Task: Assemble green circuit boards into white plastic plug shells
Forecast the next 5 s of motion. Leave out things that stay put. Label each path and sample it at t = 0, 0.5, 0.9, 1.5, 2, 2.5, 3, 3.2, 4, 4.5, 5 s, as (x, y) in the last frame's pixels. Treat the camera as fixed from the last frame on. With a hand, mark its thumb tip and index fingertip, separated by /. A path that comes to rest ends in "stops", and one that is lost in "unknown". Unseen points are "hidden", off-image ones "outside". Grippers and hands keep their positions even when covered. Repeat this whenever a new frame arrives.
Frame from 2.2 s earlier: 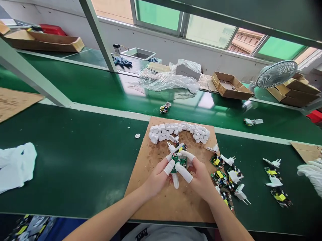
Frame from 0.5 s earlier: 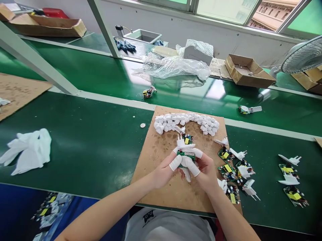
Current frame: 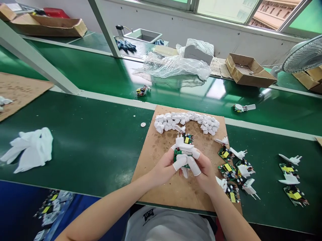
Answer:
left hand: (188, 157)/(189, 153) (189, 154)/(189, 154) (188, 157)/(188, 156) (182, 148)/(186, 153) (181, 150)/(186, 155) (182, 152)/(183, 159) (181, 154)/(186, 156) (182, 153)/(187, 154) (182, 150)/(186, 153) (188, 160)/(184, 154) (191, 163)/(191, 156)
right hand: (187, 158)/(178, 157) (188, 155)/(179, 154) (188, 154)/(179, 153) (177, 162)/(176, 153) (181, 161)/(177, 149) (178, 159)/(177, 154) (178, 158)/(181, 155) (180, 157)/(180, 155) (180, 165)/(177, 153) (188, 159)/(179, 160) (184, 162)/(181, 156)

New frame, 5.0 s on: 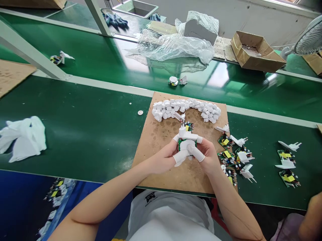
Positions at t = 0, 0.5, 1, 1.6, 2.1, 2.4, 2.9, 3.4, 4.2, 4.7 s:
green circuit board with white plug: (187, 146) (186, 145) (186, 144) (186, 145) (186, 146) (186, 146) (184, 145) (182, 141) (180, 139) (179, 137)
left hand: (190, 150)/(191, 143) (185, 141)/(187, 146) (188, 152)/(189, 144) (188, 143)/(189, 147) (189, 144)/(192, 146) (189, 143)/(185, 148) (185, 136)/(186, 140) (183, 135)/(184, 129) (182, 136)/(182, 129) (179, 137)/(178, 128)
right hand: (183, 149)/(181, 144) (180, 157)/(178, 139) (187, 153)/(178, 140) (181, 158)/(179, 141) (186, 144)/(181, 143) (182, 144)/(180, 142) (177, 148)/(178, 135) (188, 148)/(176, 139) (185, 109)/(188, 104) (196, 109)/(197, 109)

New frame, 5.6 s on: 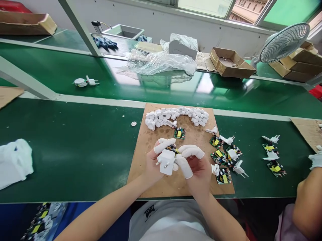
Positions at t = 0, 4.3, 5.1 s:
green circuit board with white plug: (171, 155) (177, 160) (176, 163)
right hand: (176, 155)/(182, 159) (175, 170)/(177, 151) (169, 173)/(174, 155)

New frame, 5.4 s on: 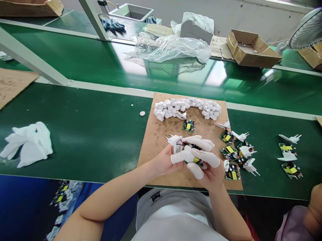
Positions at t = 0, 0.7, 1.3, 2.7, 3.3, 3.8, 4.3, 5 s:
green circuit board with white plug: (191, 156) (196, 161) (203, 150) (201, 81) stops
green circuit board with white plug: (227, 137) (227, 137) (227, 137) (192, 155) (188, 152) (187, 151) (187, 142) (187, 139)
left hand: (189, 153)/(197, 141) (191, 158)/(202, 141) (185, 154)/(201, 149) (194, 146)/(198, 145) (191, 143)/(190, 142) (189, 142)/(188, 140) (185, 135)/(187, 138) (192, 141)/(189, 130)
right hand: (186, 164)/(190, 153) (190, 169)/(188, 161) (202, 144)/(192, 135) (198, 133)/(195, 129) (201, 109)/(202, 104) (200, 111)/(200, 105) (202, 112)/(202, 111) (183, 142)/(184, 129)

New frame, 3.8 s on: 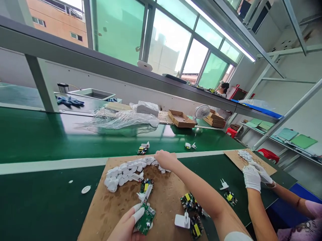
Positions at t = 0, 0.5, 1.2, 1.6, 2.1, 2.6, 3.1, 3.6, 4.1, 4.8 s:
green circuit board with white plug: (145, 218) (143, 205) (143, 199) (147, 202) (146, 203) (145, 202) (145, 202) (142, 205) (146, 203) (146, 204)
white putty pad: hidden (160, 165) hidden hidden (145, 206) (145, 205) (146, 204) (141, 207) (145, 206) (146, 203)
left hand: (147, 204)/(147, 204) (142, 196)/(145, 200) (147, 199)/(145, 189) (149, 199)/(146, 194) (145, 197)/(141, 187) (145, 199)/(142, 193) (148, 202)/(145, 187) (143, 194)/(144, 195) (145, 200)/(149, 192) (149, 196)/(150, 198)
right hand: (156, 165)/(156, 159) (155, 166)/(156, 165) (139, 205)/(141, 190) (148, 200)/(142, 194) (138, 214)/(137, 192) (143, 203)/(136, 194) (146, 196)/(136, 201) (139, 206)/(134, 213) unknown

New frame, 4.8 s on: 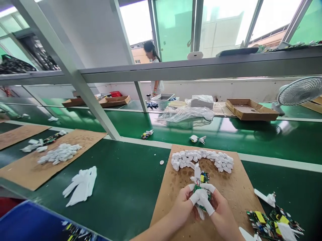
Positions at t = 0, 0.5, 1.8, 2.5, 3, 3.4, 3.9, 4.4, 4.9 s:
green circuit board with white plug: (202, 197) (204, 200) (201, 194) (202, 197) (203, 198) (203, 197) (200, 186) (203, 197) (200, 195)
white putty pad: (202, 196) (203, 200) (201, 194) (202, 197) (203, 198) (203, 196) (200, 185) (203, 196) (201, 196)
left hand: (205, 191)/(206, 193) (202, 194)/(207, 192) (201, 191)/(204, 192) (201, 189)/(206, 195) (199, 189)/(206, 192) (209, 200)/(207, 191) (200, 182)/(202, 183) (202, 188)/(203, 188) (200, 189)/(204, 192)
right hand: (199, 196)/(195, 188) (199, 199)/(197, 190) (204, 200)/(197, 187) (200, 202)/(196, 189) (202, 196)/(197, 190) (205, 198)/(198, 191) (201, 178)/(197, 178) (199, 190)/(196, 186) (201, 187)/(193, 186)

